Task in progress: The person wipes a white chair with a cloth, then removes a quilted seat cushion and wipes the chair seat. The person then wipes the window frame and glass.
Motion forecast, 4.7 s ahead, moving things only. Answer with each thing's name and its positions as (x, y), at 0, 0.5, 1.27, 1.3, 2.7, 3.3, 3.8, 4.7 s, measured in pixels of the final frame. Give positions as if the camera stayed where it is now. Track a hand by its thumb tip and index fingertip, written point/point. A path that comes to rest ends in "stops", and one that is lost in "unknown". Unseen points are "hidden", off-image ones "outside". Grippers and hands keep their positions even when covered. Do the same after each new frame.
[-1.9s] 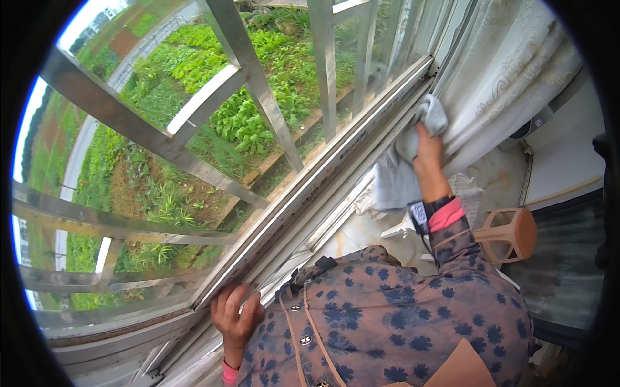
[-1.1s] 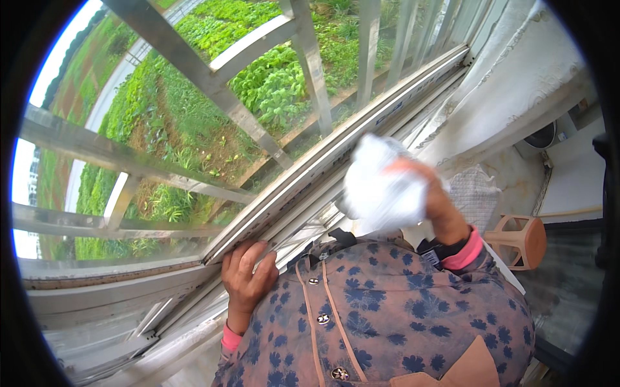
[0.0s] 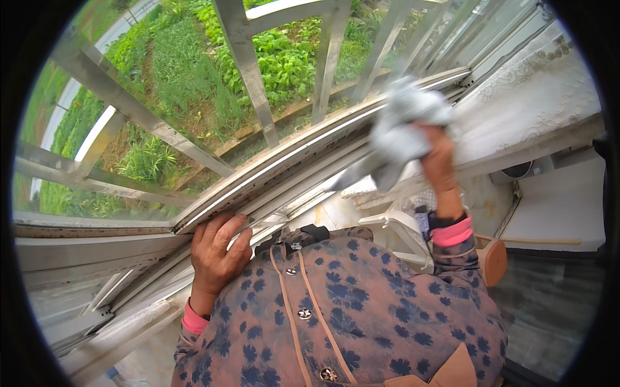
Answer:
light grey cleaning cloth: (402, 128) (327, 140) (526, 1) hidden (410, 116) (324, 171) (250, 235) (366, 162)
left hand: (242, 239)/(249, 231) (242, 240)/(247, 233) (251, 241)/(253, 232) (251, 241)/(252, 232) (253, 243)/(257, 234) (234, 270)/(238, 258) (201, 252)/(196, 246) (196, 253)/(199, 245)
right hand: (413, 138)/(413, 127) (382, 131)/(383, 114) (480, 13)/(493, 5) (434, 1)/outside (425, 115)/(433, 105) (326, 185)/(325, 176) (295, 215)/(289, 211) (330, 176)/(332, 168)

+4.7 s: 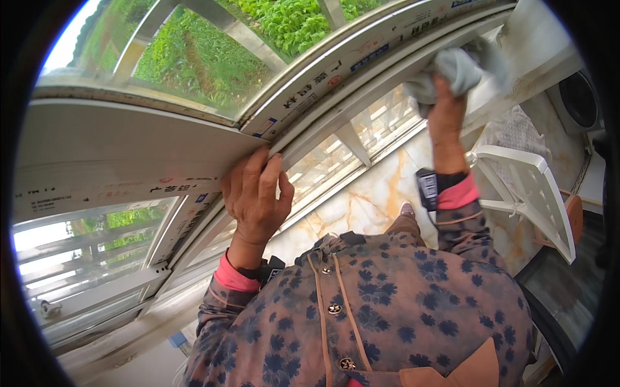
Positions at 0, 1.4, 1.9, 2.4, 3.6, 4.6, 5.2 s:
light grey cleaning cloth: (457, 72) (286, 107) (226, 214) (197, 204) (155, 253) (174, 278) (183, 285)
left hand: (275, 174)/(279, 156) (196, 240)/(188, 236) (225, 251)/(191, 246) (242, 243)/(179, 250) (146, 266)/(132, 271) (168, 280)/(156, 287) (173, 274)/(152, 279)
right hand: (423, 87)/(423, 81) (330, 111)/(318, 102) (249, 191)/(230, 178) (237, 222)/(215, 189) (273, 175)/(260, 183) (278, 173)/(263, 184) (280, 176)/(266, 178)

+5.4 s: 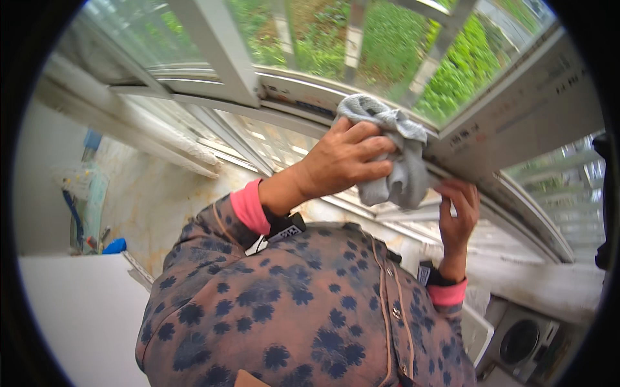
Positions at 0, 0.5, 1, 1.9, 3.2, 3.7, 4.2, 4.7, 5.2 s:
light grey cleaning cloth: (392, 147) (224, 94) (239, 7) hidden outside (484, 110) (531, 234) (496, 203) (447, 181)
left hand: (375, 162)/(382, 160) (258, 108)/(257, 100) (213, 46)/(199, 37) unknown
right hand: (445, 197)/(444, 190) (447, 197)/(441, 190) (450, 201)/(445, 197) (450, 195)/(446, 198) (393, 4)/outside (517, 133)/(555, 120) (539, 235)/(554, 241) (486, 216)/(504, 207) (447, 207)/(454, 191)

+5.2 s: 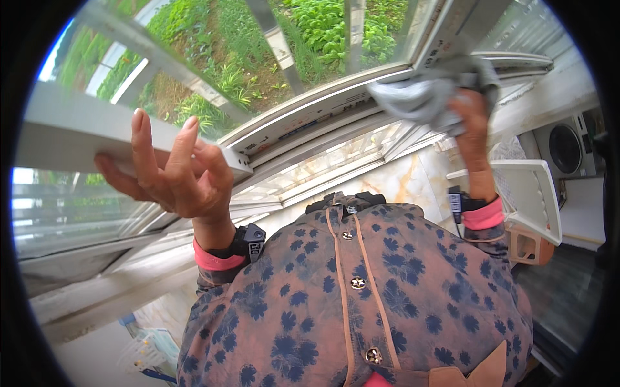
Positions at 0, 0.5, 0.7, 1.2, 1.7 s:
light grey cleaning cloth: (436, 95) (361, 121) (491, 110) (434, 133) (356, 166)
left hand: (185, 143)/(196, 129) (199, 161)/(205, 148) (218, 160)/(228, 149) (238, 155)/(255, 145) (230, 159)/(249, 152)
right hand: (452, 113)/(449, 99) (406, 139)/(397, 129) (467, 117)/(476, 105) (440, 123)/(438, 114) (381, 145)/(378, 143)

